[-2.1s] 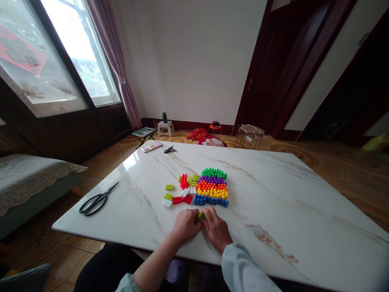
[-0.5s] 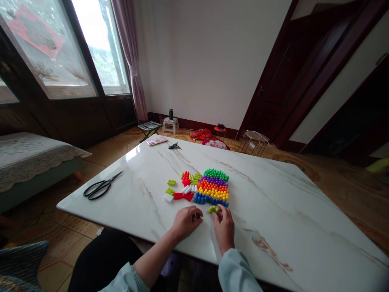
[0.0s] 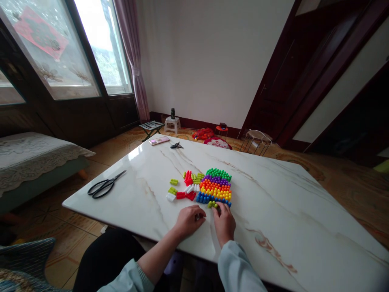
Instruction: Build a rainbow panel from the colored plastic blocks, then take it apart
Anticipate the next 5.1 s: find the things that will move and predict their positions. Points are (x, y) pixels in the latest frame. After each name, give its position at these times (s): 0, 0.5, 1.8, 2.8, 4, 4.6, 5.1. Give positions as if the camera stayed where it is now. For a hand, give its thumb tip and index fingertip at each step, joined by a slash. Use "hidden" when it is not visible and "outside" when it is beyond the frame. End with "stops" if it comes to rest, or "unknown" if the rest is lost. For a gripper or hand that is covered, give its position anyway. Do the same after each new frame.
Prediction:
lime green block: hidden hidden hidden hidden (194, 194) (206, 211) (224, 209)
lime green block: hidden hidden hidden hidden (194, 208) (201, 225) (201, 226)
left hand: (202, 220)/(205, 218) (201, 217)/(204, 216) (198, 186)/(204, 175) (196, 184)/(202, 175) (199, 194)/(199, 191) (207, 214)/(208, 203) (206, 215)/(208, 210)
right hand: (215, 207)/(216, 203) (215, 209)/(217, 214) (208, 218)/(208, 225) (209, 217)/(208, 224) (208, 216)/(208, 223) (208, 214)/(207, 210) (229, 210)/(230, 209)

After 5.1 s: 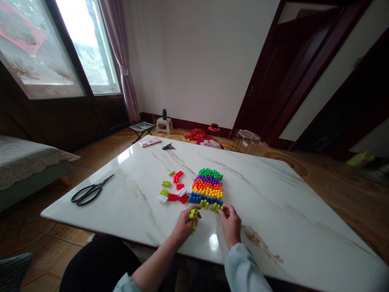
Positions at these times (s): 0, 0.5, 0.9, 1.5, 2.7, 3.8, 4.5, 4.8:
lime green block: (193, 213) (194, 214) (195, 218) (223, 212) (219, 207) stops
lime green block: (194, 225) (195, 225) (194, 223) (192, 220) (197, 219) (197, 208) (196, 201) (196, 201)
left hand: (199, 215)/(201, 210) (198, 216)/(202, 211) (196, 221)/(203, 214) (199, 218)/(203, 217) (196, 211)/(200, 209) (196, 212)/(196, 218) (193, 214)/(200, 208) (193, 214)/(200, 207)
right hand: (221, 208)/(222, 207) (217, 208)/(218, 204) (195, 219)/(192, 214) (222, 214)/(223, 211) (198, 220)/(196, 217) (202, 215)/(198, 213) (201, 218)/(195, 207) (201, 218)/(195, 207)

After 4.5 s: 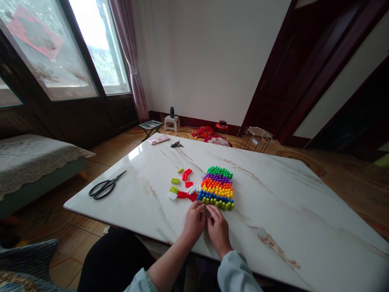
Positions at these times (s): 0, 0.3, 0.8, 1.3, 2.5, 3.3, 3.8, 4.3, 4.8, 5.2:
lime green block: (174, 190) (174, 190) (174, 190) (174, 190) hidden (208, 212) (203, 209) (201, 205) (200, 201) (200, 201)
lime green block: (175, 181) (175, 181) (175, 181) (175, 181) hidden (197, 214) (190, 209) (189, 203) (190, 207) (192, 209)
red block: (192, 196) (192, 196) (192, 196) (192, 196) (192, 196) (192, 196) (192, 196) (189, 189) stops
left hand: (203, 212)/(210, 207) (202, 213)/(210, 206) (202, 212)/(209, 206) (188, 196)/(194, 194) (175, 186)/(178, 181) (205, 214)/(207, 210) (196, 203)/(197, 210) (194, 200)/(195, 195) (191, 208)/(196, 205) (192, 210)/(199, 205)
right hand: (211, 217)/(204, 205) (211, 217)/(205, 205) (210, 216)/(204, 207) (206, 218)/(202, 217) (208, 218)/(202, 218) (209, 214)/(208, 212) (205, 209)/(202, 207) (203, 217)/(199, 214) (203, 218)/(198, 211) (204, 217)/(199, 206)

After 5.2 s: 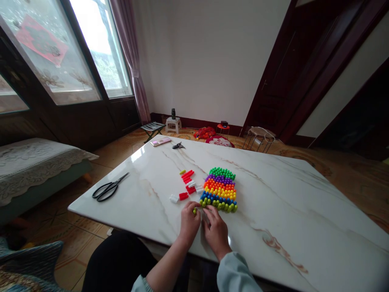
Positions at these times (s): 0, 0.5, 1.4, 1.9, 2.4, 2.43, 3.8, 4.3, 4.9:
lime green block: (195, 211) (196, 211) (213, 211) (211, 209) (211, 205) stops
lime green block: (183, 172) (183, 172) (183, 172) (183, 172) (183, 172) (183, 172) (190, 196) (200, 218) (212, 213)
left hand: (195, 212)/(202, 207) (197, 212)/(203, 206) (205, 212)/(208, 212) (208, 216)/(213, 218) (206, 216)/(213, 214) (206, 216)/(212, 214) (186, 199)/(191, 197) (196, 220)/(199, 217) (200, 213)/(202, 211)
right hand: (207, 220)/(202, 208) (207, 219)/(203, 206) (214, 213)/(215, 211) (215, 214)/(212, 215) (214, 216)/(210, 209) (214, 216)/(210, 208) (208, 217)/(208, 209) (206, 220)/(202, 217) (213, 214)/(210, 212)

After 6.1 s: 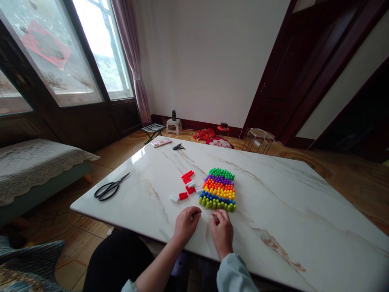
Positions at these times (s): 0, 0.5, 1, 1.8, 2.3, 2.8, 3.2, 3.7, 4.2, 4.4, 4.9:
red block: (190, 190) (190, 190) (190, 190) (190, 190) hidden hidden hidden (186, 209) (190, 203) (192, 200) (195, 195)
white block: (191, 184) (191, 184) (191, 184) (191, 184) hidden hidden hidden (190, 196) (198, 181) (200, 183) (196, 185)
left hand: (198, 215)/(201, 214) (197, 216)/(201, 215) (197, 217)/(202, 215) (197, 217)/(202, 215) (196, 194)/(199, 182) (197, 193)/(202, 188) (198, 189)/(200, 185) (188, 193)/(193, 194) (200, 184)/(200, 179) (203, 187)/(202, 179) (189, 178)/(193, 168)

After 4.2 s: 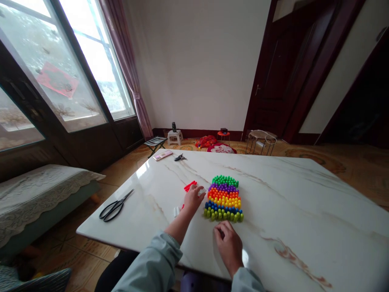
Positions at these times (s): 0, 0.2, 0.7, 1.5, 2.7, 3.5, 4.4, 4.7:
red block: (195, 215) (196, 213) (199, 206) (199, 206) (198, 209) (199, 213) (230, 226) (236, 224)
red block: (183, 207) (183, 207) (183, 207) hidden hidden hidden hidden (192, 226)
left hand: (204, 194)/(204, 188) (207, 197)/(206, 189) (192, 189)/(195, 178) (198, 210)/(202, 204) (200, 212)/(200, 207) (201, 214)/(203, 210) (213, 217)/(215, 223) (185, 208)/(195, 207)
right hand: (218, 228)/(215, 231) (218, 228)/(215, 231) (218, 228)/(214, 231) (217, 228)/(214, 231) (217, 227)/(215, 230) (217, 227)/(215, 230) (229, 228)/(230, 223) (238, 226)/(239, 224)

